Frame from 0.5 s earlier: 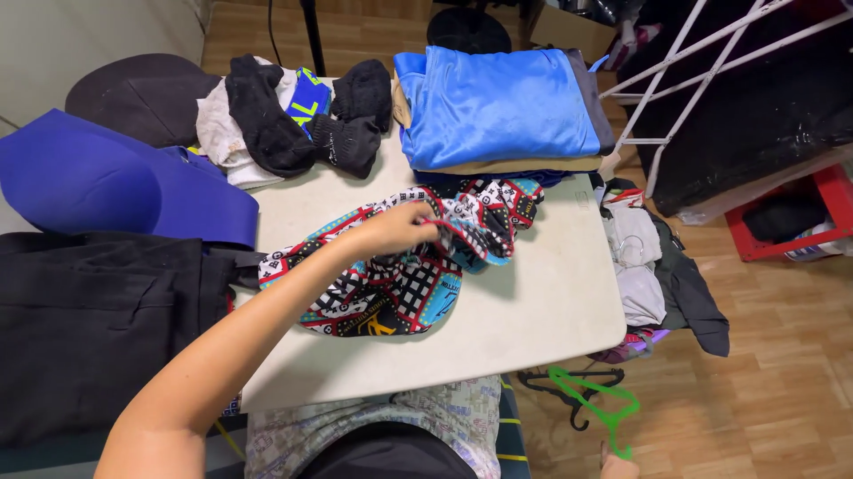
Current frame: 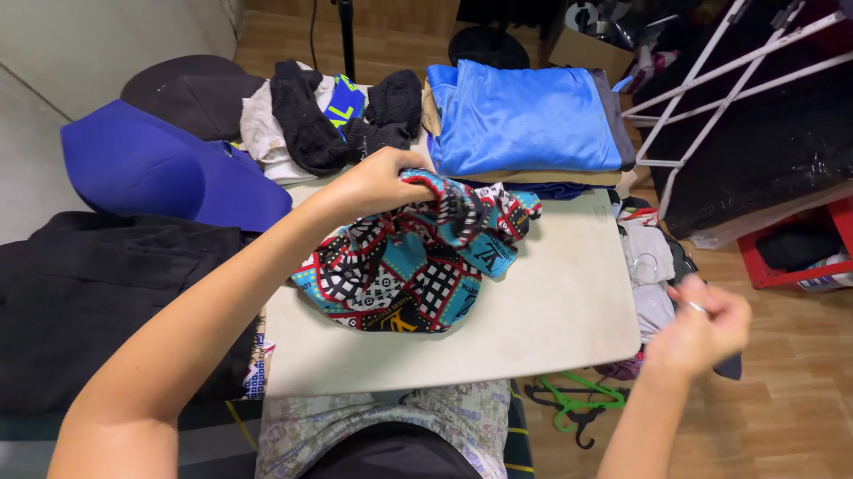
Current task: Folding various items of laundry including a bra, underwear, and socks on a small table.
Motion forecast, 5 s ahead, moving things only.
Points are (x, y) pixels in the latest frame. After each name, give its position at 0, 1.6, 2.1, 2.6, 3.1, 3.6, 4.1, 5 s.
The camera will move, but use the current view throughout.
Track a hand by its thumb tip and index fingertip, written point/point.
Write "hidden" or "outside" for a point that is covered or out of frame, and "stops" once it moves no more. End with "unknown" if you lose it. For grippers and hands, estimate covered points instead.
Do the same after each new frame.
multicolored patchwork-print garment: (413, 255) (520, 93) (412, 269) (394, 234) (384, 229) (383, 231) (443, 195) (427, 282)
left hand: (435, 193)/(434, 185) (339, 136)/(347, 108) (350, 369)/(352, 347) (336, 300)/(324, 275) (322, 280)/(282, 234) (331, 346)/(331, 276) (321, 211)/(276, 159) (347, 270)/(340, 213)

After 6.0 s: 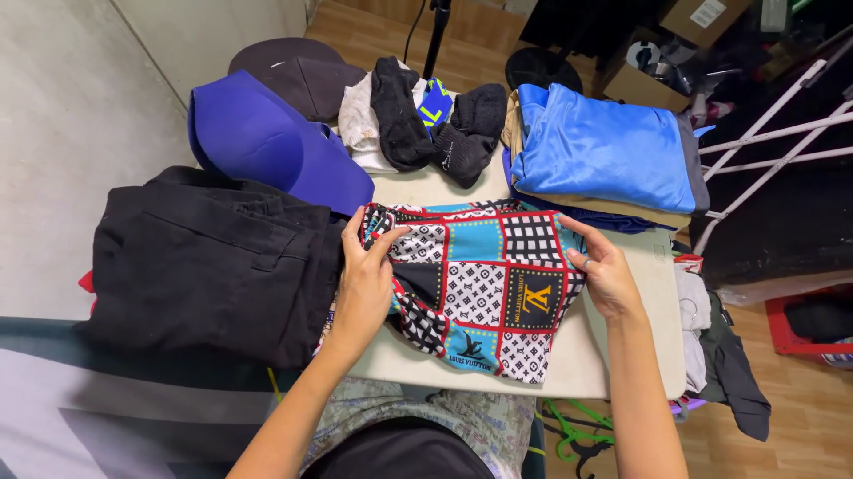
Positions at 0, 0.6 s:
multicolored patchwork-print garment: (476, 286) (510, 290)
left hand: (387, 261)/(404, 227) (472, 282)/(485, 222)
right hand: (563, 253)/(560, 222) (538, 253)/(490, 247)

